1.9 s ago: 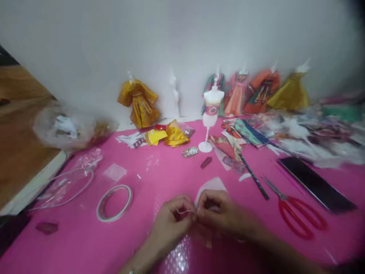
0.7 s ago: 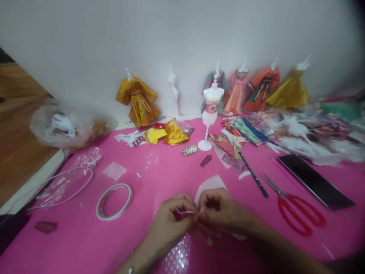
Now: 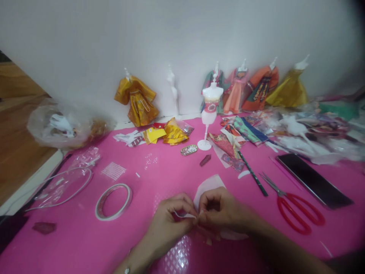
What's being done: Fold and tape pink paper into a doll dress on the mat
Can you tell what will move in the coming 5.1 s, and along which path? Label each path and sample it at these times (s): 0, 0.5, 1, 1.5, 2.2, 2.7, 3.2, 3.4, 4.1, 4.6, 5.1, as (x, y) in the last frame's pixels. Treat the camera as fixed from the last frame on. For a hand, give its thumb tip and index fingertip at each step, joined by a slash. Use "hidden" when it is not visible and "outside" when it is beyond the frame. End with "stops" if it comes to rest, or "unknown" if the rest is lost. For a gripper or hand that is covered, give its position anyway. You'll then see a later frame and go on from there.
pink doll dress piece: (204, 231) (205, 224) (202, 226) (202, 228) (201, 223) (199, 227) (195, 230) (194, 227) (190, 223) stops
sheet of white bead stickers: (113, 170) (113, 170) (113, 170) (113, 170) (113, 170) (113, 170) (113, 170) (113, 170) (113, 170) (119, 173) (130, 163)
white tape backing strip: hidden hidden hidden (197, 209) (199, 202) (194, 206) hidden hidden hidden hidden hidden
left hand: (197, 220)/(198, 225) (193, 215)/(195, 222) (193, 213)/(195, 218) (192, 215)/(198, 218) (193, 210)/(194, 207) (192, 205)/(193, 209) (172, 190)/(175, 194) (151, 182)/(155, 185) (90, 151)/(86, 145) (121, 168)/(119, 164) unknown
right hand: (196, 221)/(204, 219) (205, 206)/(210, 205) (198, 211)/(200, 217) (202, 211)/(205, 217) (199, 204)/(205, 207) (198, 205)/(201, 212) (196, 203)/(206, 212) (196, 204)/(208, 214) (195, 203)/(205, 210) (193, 203)/(203, 212) (193, 203)/(203, 212)

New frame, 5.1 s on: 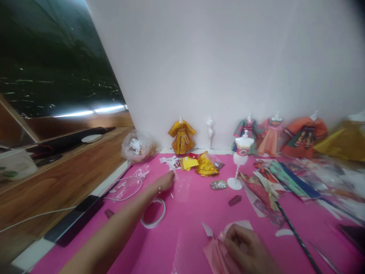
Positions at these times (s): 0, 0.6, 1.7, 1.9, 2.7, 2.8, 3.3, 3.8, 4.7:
pink doll dress piece: (219, 255) (219, 258) (223, 260) (225, 255) (229, 254) (227, 253) (224, 253) stops
sheet of white bead stickers: (169, 181) (179, 174) stops
small clear plastic wrapper: (141, 172) (144, 171) (148, 187) (149, 190) stops
right hand: (221, 234)/(232, 252) (222, 236)/(231, 255) (223, 234)/(232, 249) (229, 235)/(236, 246) (236, 235)/(240, 243) (235, 236)/(238, 242) (228, 241)/(229, 251) (225, 238)/(229, 247) (223, 237)/(223, 252)

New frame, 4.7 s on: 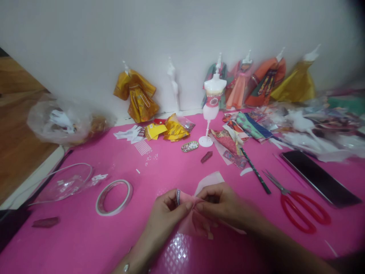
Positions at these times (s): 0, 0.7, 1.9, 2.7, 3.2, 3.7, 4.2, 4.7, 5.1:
pink doll dress piece: (197, 218) (194, 218) (198, 227) (202, 226) (191, 209) (201, 213) (186, 211) (199, 223) (196, 229)
white tape backing strip: hidden hidden hidden hidden hidden hidden (214, 184) (209, 179) (203, 188)
left hand: (194, 199)/(192, 205) (195, 199)/(191, 203) (197, 202)/(192, 214) (201, 210)/(196, 217) (180, 195)/(178, 201) (201, 213)/(196, 212) (180, 193)/(174, 202) (196, 219)/(197, 191) (211, 206)/(210, 196)
right hand: (194, 204)/(196, 216) (192, 201)/(202, 216) (191, 209)/(200, 213) (193, 202)/(202, 212) (205, 206)/(215, 208) (202, 203)/(207, 213) (214, 203)/(222, 206) (220, 187)/(219, 191) (213, 190)/(216, 199)

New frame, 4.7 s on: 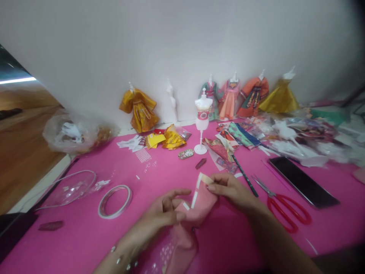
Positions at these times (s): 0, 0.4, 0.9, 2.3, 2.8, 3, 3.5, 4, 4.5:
pink doll dress piece: (189, 219) (186, 224) (182, 218) (185, 231) stops
white tape backing strip: (199, 181) (194, 189) (177, 178) (192, 203) (194, 207) (192, 204) (192, 204) hidden hidden
left hand: (186, 215)/(190, 193) (199, 203)/(200, 197) (187, 183)/(183, 189) (197, 210)/(191, 217) (196, 210)/(190, 216) (196, 209)/(191, 214) (194, 210)/(191, 216) (194, 211)/(192, 217) (194, 213)/(190, 219)
right hand: (206, 187)/(208, 192) (202, 190)/(206, 199) (201, 198)/(201, 199) (193, 203)/(198, 207) (193, 208)/(197, 208) (192, 208)/(198, 209) (193, 210)/(196, 211) (194, 212)/(197, 211) (191, 215)/(196, 212)

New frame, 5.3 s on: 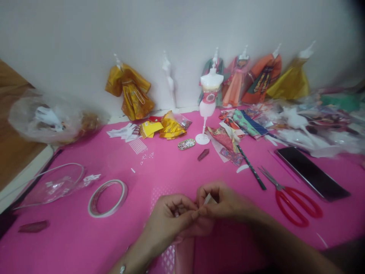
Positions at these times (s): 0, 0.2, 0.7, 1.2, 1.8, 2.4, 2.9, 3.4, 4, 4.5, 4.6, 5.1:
pink doll dress piece: (191, 236) (191, 235) (191, 235) (191, 234) (188, 225) (190, 226) (188, 223) (185, 217) (187, 214) (184, 220) (182, 221) (182, 227)
white tape backing strip: hidden hidden hidden hidden hidden hidden (200, 192) (203, 179) (192, 189) (185, 189) (174, 181) hidden
left hand: (201, 211)/(196, 217) (201, 212)/(195, 218) (201, 213)/(194, 219) (200, 210)/(194, 216) (192, 197)/(191, 204) (193, 199)/(193, 206) (193, 196)/(190, 201) (182, 192)/(177, 196) (182, 189)/(181, 188) (177, 187)/(176, 193) (168, 183)/(168, 190) (63, 165)/(75, 171)
right hand: (196, 216)/(200, 211) (196, 218)/(201, 212) (196, 220)/(200, 213) (195, 215)/(199, 209) (199, 199)/(197, 204) (200, 198)/(201, 206) (208, 192)/(209, 197) (207, 180)/(210, 185) (203, 189)/(206, 196) (199, 191)/(200, 200) (200, 191)/(199, 200) (199, 194)/(200, 204)

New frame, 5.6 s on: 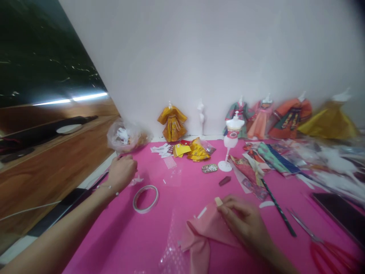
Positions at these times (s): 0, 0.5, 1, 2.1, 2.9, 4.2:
pink doll dress piece: (205, 231) (209, 223) (214, 219) (205, 241) stops
left hand: (135, 167)/(135, 172) (212, 210)/(212, 216) (211, 211)/(208, 216) (212, 225)/(210, 225) (219, 226)/(207, 230) (216, 230)/(207, 231)
right hand: (221, 205)/(222, 219) (232, 199)/(231, 210) (231, 192)/(230, 201) (218, 216)/(216, 217) (215, 223)/(219, 226) (214, 228)/(220, 232)

